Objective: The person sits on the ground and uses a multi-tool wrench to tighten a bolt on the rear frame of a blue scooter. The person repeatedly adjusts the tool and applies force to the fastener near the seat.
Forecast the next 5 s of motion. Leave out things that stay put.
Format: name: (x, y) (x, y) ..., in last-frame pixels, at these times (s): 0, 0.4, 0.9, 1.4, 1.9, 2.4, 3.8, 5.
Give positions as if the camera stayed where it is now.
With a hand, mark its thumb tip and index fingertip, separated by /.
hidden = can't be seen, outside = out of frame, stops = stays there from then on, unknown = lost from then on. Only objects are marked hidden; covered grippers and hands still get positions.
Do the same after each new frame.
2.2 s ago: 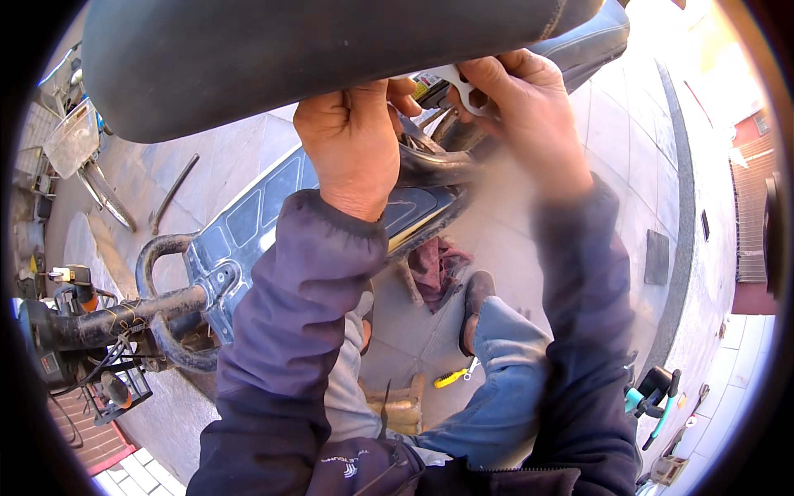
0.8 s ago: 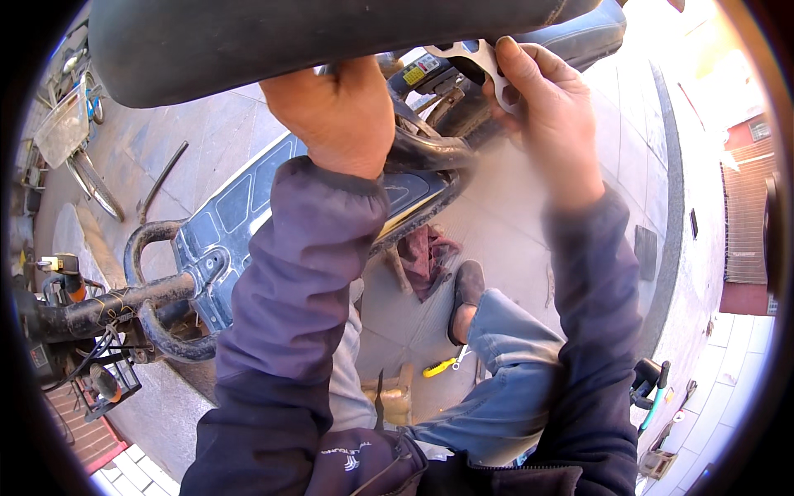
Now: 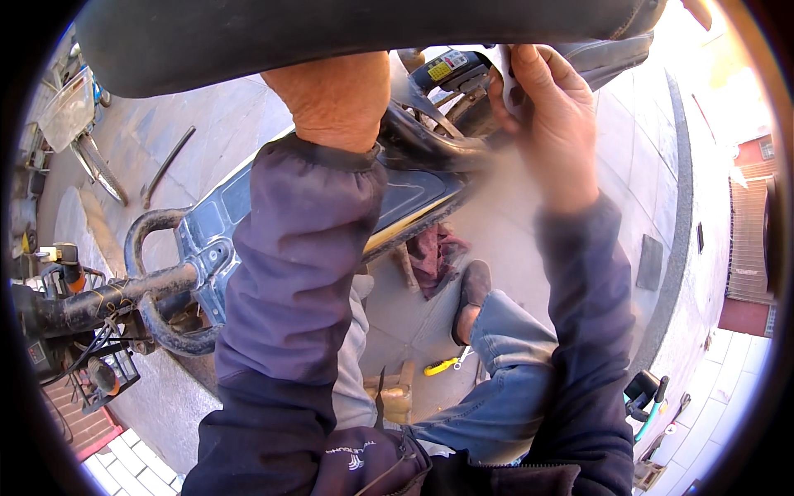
silver multi-hole wrench: (504, 62) (482, 61) (467, 65) (426, 60) (413, 58) (414, 61) (464, 55) (437, 31)
left hand: (334, 25)/outside (335, 25)/outside (327, 11)/outside (335, 22)/outside (348, 17)/outside (355, 17)/outside outside outside
right hand: (527, 45)/(497, 40) (500, 43)/(480, 36) (470, 35)/(452, 47) (443, 30)/(424, 43) (429, 31)/(406, 49) (447, 39)/(423, 51) (477, 83)/(469, 67) (449, 51)/(441, 31)

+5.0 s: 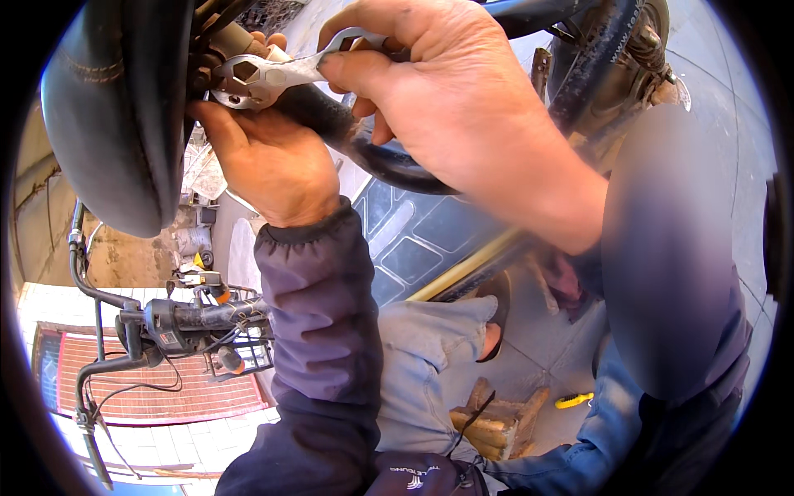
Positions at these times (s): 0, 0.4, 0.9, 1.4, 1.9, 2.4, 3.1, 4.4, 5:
silver multi-hole wrench: (308, 67) (283, 44) (256, 52) (299, 75) (290, 73) (289, 73) (292, 65) (339, 61) hidden
left hand: (176, 116)/(211, 50) (215, 111)/(241, 58) (237, 95)/(255, 56) (227, 107)/(255, 63) (215, 110)/(247, 65) (201, 112)/(240, 57) (177, 111)/(228, 44) (238, 84)/(269, 54) (304, 75)/(275, 52)
right hand: (333, 75)/(329, 54) (323, 72)/(331, 57) (318, 55)/(337, 49) (327, 71)/(350, 77) (315, 67)/(335, 73) (317, 66)/(346, 73) (317, 55)/(346, 67) (357, 85)/(322, 10) (361, 49)/(328, 23)

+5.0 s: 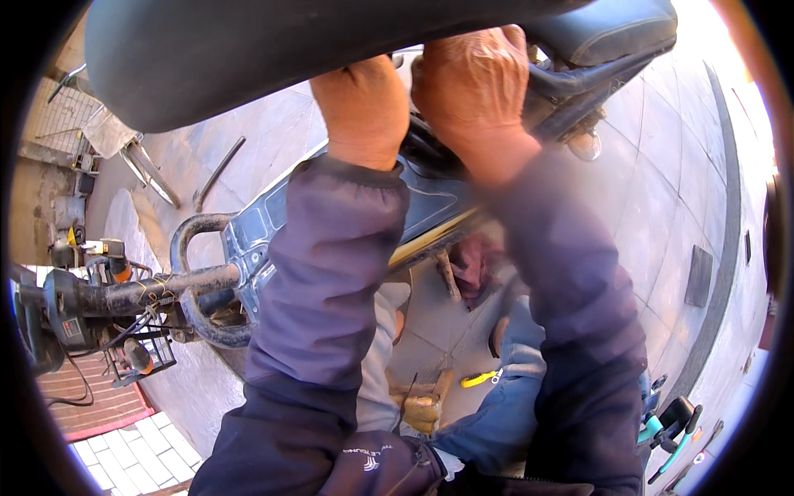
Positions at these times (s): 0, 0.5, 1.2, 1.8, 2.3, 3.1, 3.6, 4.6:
left hand: (363, 31)/outside (358, 55)/(346, 16) (401, 56)/(361, 31) (440, 34)/(441, 18) (441, 24)/(454, 21) (491, 19)/outside (502, 24)/outside (490, 38)/(484, 19)
right hand: (431, 39)/(420, 4) (431, 28)/outside (435, 47)/(425, 19) (442, 44)/(445, 23) (449, 47)/(454, 34) (475, 30)/(477, 11) (484, 30)/(487, 6) (532, 78)/(538, 50)

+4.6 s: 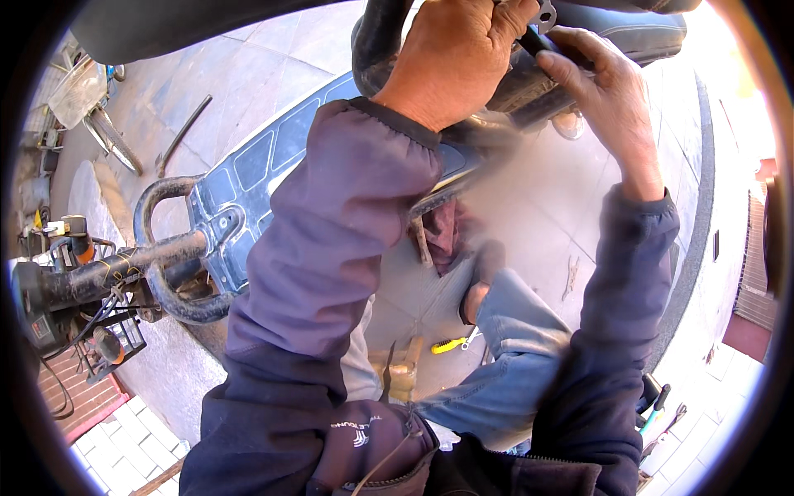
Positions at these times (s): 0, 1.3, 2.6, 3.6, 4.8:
silver multi-hole wrench: (543, 15) hidden (538, 10) (512, 34) (478, 42)
left hand: (510, 8)/outside outside (556, 21)/(567, 65) outside outside
right hand: (539, 54)/(547, 28) (526, 53)/(544, 53) (584, 28)/(567, 12) (500, 57)/(495, 50) (480, 24)/(451, 51)

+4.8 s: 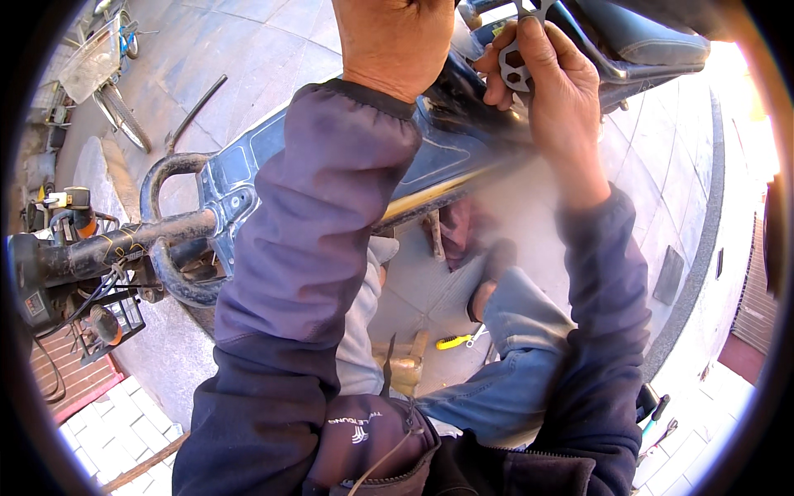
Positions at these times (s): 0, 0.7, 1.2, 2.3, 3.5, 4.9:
silver multi-hole wrench: (524, 37) (484, 15) outside outside outside outside
right hand: (529, 20)/(495, 43) (482, 12)/(459, 45) (466, 17)/(442, 19) outside outside/(404, 15) outside/(415, 2)

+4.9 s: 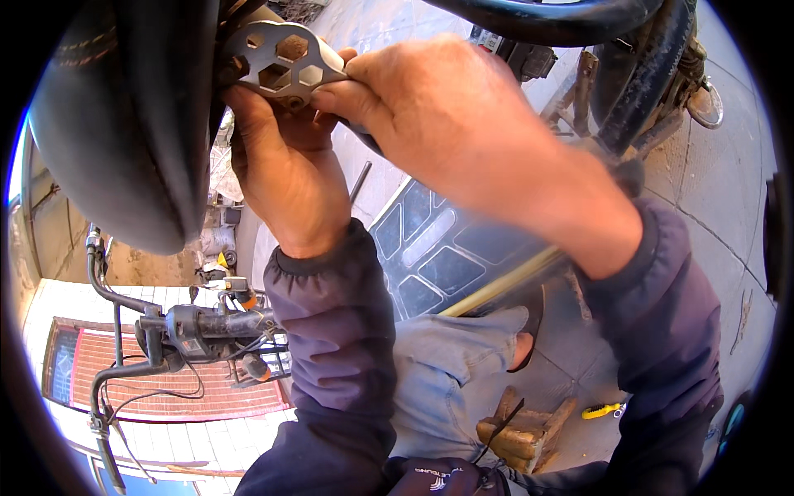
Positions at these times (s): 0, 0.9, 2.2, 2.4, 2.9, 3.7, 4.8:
silver multi-hole wrench: (325, 79) (324, 86) (307, 103) (316, 95) (320, 84) (322, 85) (323, 110)
left hand: (210, 103)/(269, 47) (241, 92)/(287, 50) (237, 102)/(281, 69) (234, 102)/(290, 61) (228, 97)/(278, 53) (232, 96)/(284, 55) (261, 125)/(257, 76)
right hand: (333, 110)/(363, 112) (331, 125)/(366, 126) (332, 163)/(341, 166) (357, 155)/(366, 151) (340, 119)/(364, 105) (332, 129)/(365, 110) (337, 144)/(352, 147)

